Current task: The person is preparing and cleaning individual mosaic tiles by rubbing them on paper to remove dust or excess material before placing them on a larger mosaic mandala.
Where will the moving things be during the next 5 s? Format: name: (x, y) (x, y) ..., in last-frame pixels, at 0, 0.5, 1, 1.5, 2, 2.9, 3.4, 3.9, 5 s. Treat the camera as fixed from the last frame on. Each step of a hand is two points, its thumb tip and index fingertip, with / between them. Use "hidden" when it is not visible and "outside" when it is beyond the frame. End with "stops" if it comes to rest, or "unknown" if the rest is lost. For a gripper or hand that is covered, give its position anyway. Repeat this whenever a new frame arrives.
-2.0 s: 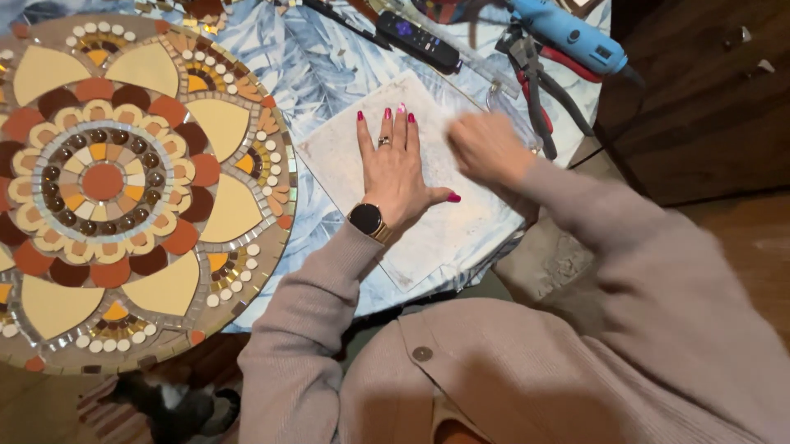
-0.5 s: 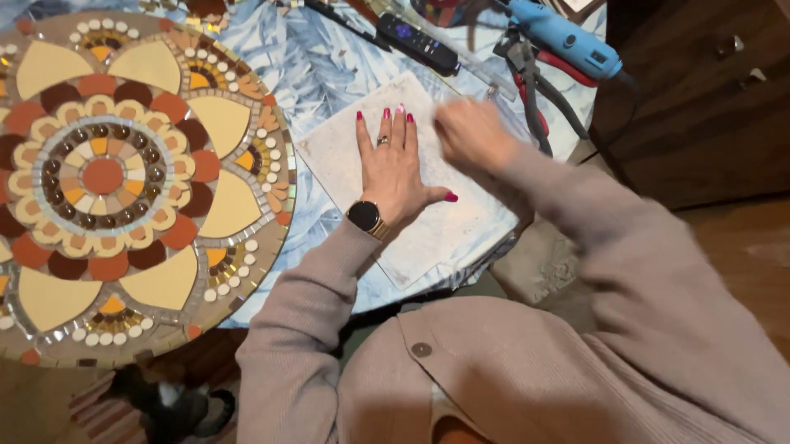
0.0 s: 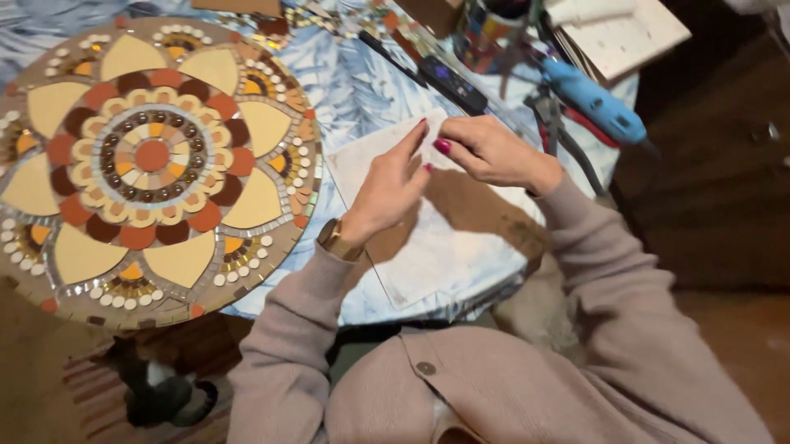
left hand: (424, 174)/(423, 121) (385, 140)/(403, 130) (356, 127)/(407, 132) (357, 130)/(408, 129) (358, 128)/(410, 131) (352, 131)/(413, 131) (359, 133)/(395, 130) (410, 155)/(388, 118) (407, 155)/(400, 131)
right hand: (442, 142)/(446, 149) (416, 115)/(420, 128) (433, 101)/(428, 109) (404, 143)/(402, 127) (415, 153)/(407, 125) (416, 157)/(405, 122) (401, 137)/(397, 134) (406, 131)/(401, 116) (410, 141)/(403, 140)

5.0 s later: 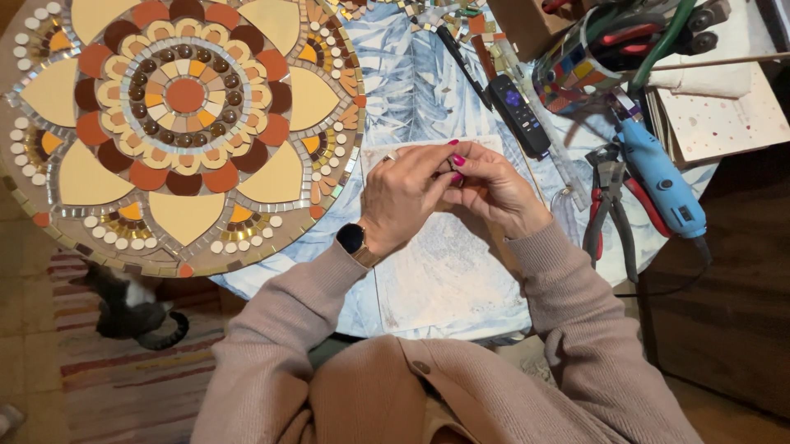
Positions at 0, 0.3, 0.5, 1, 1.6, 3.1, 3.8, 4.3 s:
small grey-brown glass mosaic tile: (449, 164) (452, 162) (454, 147) (449, 144) (446, 149) (462, 153) (441, 162) (443, 160)
left hand: (453, 174)/(454, 147) (451, 172)/(454, 131) (452, 168)/(444, 120) (437, 141)/(449, 147) (447, 152)/(447, 170) (448, 173)/(454, 137) (443, 174)/(454, 148) (436, 165)/(451, 143)
right hand: (461, 157)/(453, 153) (466, 151)/(460, 138) (458, 149)/(460, 133) (453, 143)/(457, 136) (456, 148)/(452, 138) (473, 148)/(459, 161) (442, 157)/(435, 173) (441, 149)/(430, 156)

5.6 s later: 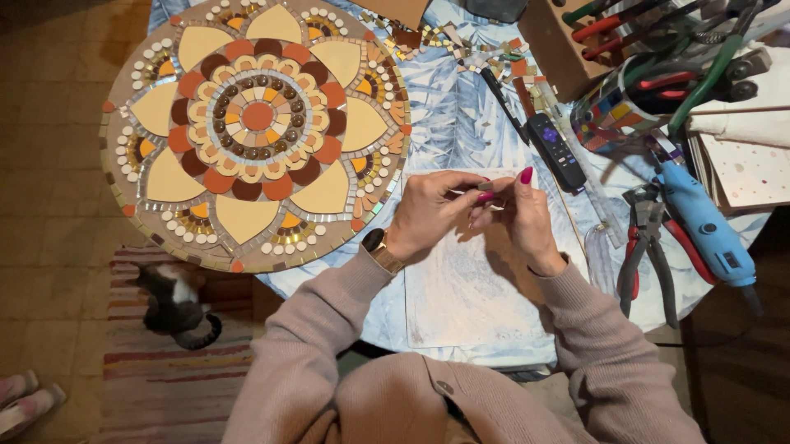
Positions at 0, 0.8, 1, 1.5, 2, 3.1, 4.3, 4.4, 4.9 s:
small grey-brown glass mosaic tile: (485, 186) (488, 188) (489, 188) (492, 188) (496, 187) (504, 186) (511, 214) (512, 222) (510, 249)
left hand: (479, 195)/(484, 184) (486, 212)/(489, 163) (479, 207)/(494, 184) (461, 171)/(502, 192) (448, 168)/(500, 182) (434, 166)/(500, 176) (516, 233)/(521, 203) (513, 238)/(521, 211) (506, 260)/(521, 238)
right hand: (530, 172)/(484, 191) (491, 183)/(482, 193) (486, 195)/(493, 183) (503, 187)/(516, 194) (502, 185)/(518, 174) (512, 180)/(515, 174) (518, 200)/(500, 212) (523, 212)/(508, 228) (518, 238)/(510, 255)

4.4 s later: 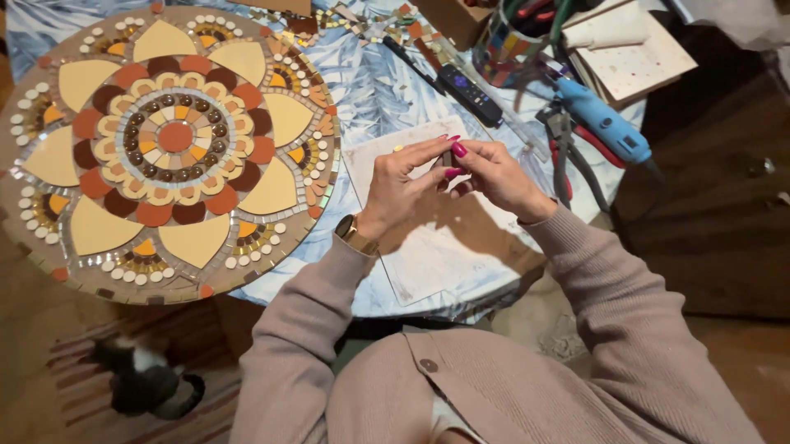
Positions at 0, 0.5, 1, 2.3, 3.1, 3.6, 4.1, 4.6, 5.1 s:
small grey-brown glass mosaic tile: (448, 158) (454, 183) hidden hidden hidden (478, 221) (479, 220) hidden hidden
left hand: (453, 172)/(453, 144) (453, 192)/(460, 168) (453, 204)/(458, 178) (457, 246)/(454, 211) (469, 238)/(469, 199) (478, 231)/(488, 204) (479, 228)/(488, 205) (475, 244)/(480, 201) (471, 262)/(471, 218)
right hand: (454, 146)/(446, 166) (458, 172)/(455, 190) (467, 175)/(468, 183) (463, 169)/(472, 173) (494, 219)/(490, 235) (479, 212)/(477, 231) (480, 211)/(478, 233) (491, 213)/(498, 225) (474, 145)/(483, 149)

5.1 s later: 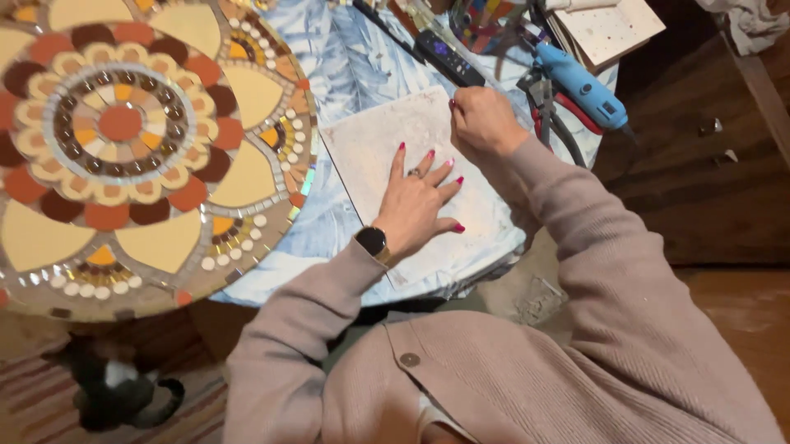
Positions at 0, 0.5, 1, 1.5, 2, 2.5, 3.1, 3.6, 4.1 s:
right hand: (455, 107)/(464, 111) (447, 100)/(458, 104) (447, 105)/(456, 112) (461, 146)/(471, 147) (496, 168)/(494, 186) (490, 185)/(498, 191) (474, 170)/(479, 175) (453, 130)/(458, 138) (500, 180)/(500, 197)

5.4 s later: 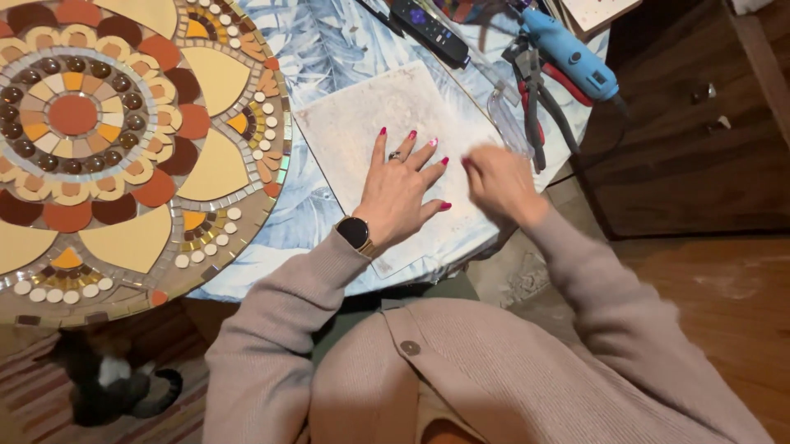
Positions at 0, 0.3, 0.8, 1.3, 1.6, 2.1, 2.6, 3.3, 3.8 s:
small grey-brown glass mosaic tile: hidden hidden hidden hidden hidden (410, 115) (397, 114) (380, 112) (391, 114)
left hand: (445, 204)/(444, 166) (446, 206)/(444, 167) (446, 211)/(442, 166) (449, 210)/(444, 166) (441, 167)/(439, 118) (409, 145)/(411, 98) (396, 130)/(404, 86) (371, 108)/(382, 102) (382, 115)/(395, 110)
right hand: (468, 166)/(474, 169) (434, 107)/(442, 111) (462, 169)/(471, 169) (478, 187)/(487, 186) (466, 141)/(473, 162) (410, 109)/(411, 133) (402, 100)/(406, 126) (390, 129)/(373, 140) (398, 125)/(386, 125)

